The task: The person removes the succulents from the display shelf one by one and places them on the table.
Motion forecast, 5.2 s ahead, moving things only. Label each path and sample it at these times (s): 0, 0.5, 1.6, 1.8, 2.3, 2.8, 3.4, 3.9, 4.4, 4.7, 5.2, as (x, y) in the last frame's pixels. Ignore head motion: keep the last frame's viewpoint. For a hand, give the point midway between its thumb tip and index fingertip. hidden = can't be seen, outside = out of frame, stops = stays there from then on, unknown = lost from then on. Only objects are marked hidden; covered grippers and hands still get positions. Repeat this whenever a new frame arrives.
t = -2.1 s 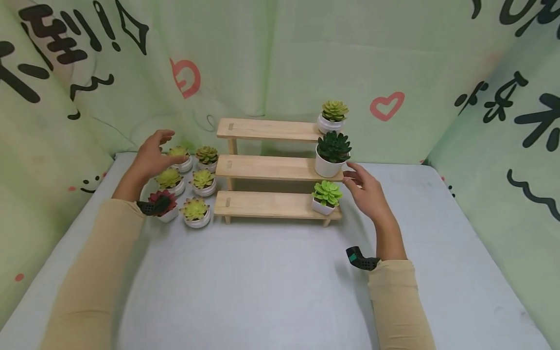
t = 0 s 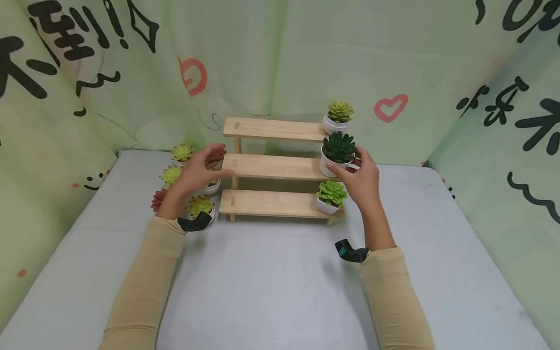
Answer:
dark green succulent in round white pot: (337, 155) (339, 154) (371, 166) (370, 171) (359, 180) (359, 184) stops
right hand: (345, 155) (347, 152) (378, 165) (377, 170) (367, 178) (366, 183) (366, 180) (373, 161) (366, 147) (362, 141) (357, 132)

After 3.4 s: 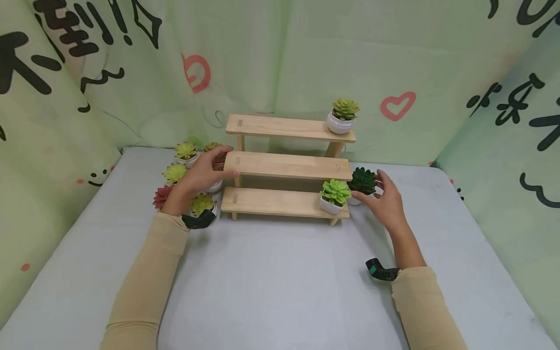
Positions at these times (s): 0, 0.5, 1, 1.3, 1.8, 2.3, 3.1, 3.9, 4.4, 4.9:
olive green succulent in ribbed white pot: (343, 116) (343, 116) (343, 116) (343, 116) (343, 116) (343, 116) (343, 117) (355, 122) (368, 142) (373, 162)
right hand: (371, 179) (379, 161) (372, 145) (368, 139) (363, 130) (358, 123) (345, 120) (358, 125) (369, 143) (375, 162)

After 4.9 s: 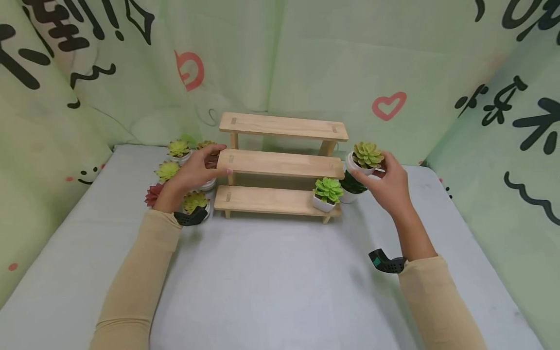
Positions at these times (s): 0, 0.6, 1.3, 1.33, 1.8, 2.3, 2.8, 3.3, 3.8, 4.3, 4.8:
olive green succulent in ribbed white pot: (365, 160) (367, 183) (361, 209) (361, 210) (358, 215) stops
bright green succulent in angular white pot: (326, 194) (326, 194) (326, 194) (326, 194) (326, 194) (326, 194) (326, 194) (327, 195) (334, 192) (375, 185) (388, 194)
right hand: (367, 161) (369, 184) (363, 207) (363, 208) (363, 212) (359, 199) (345, 194) (337, 194) (345, 190) (383, 184) (398, 190)

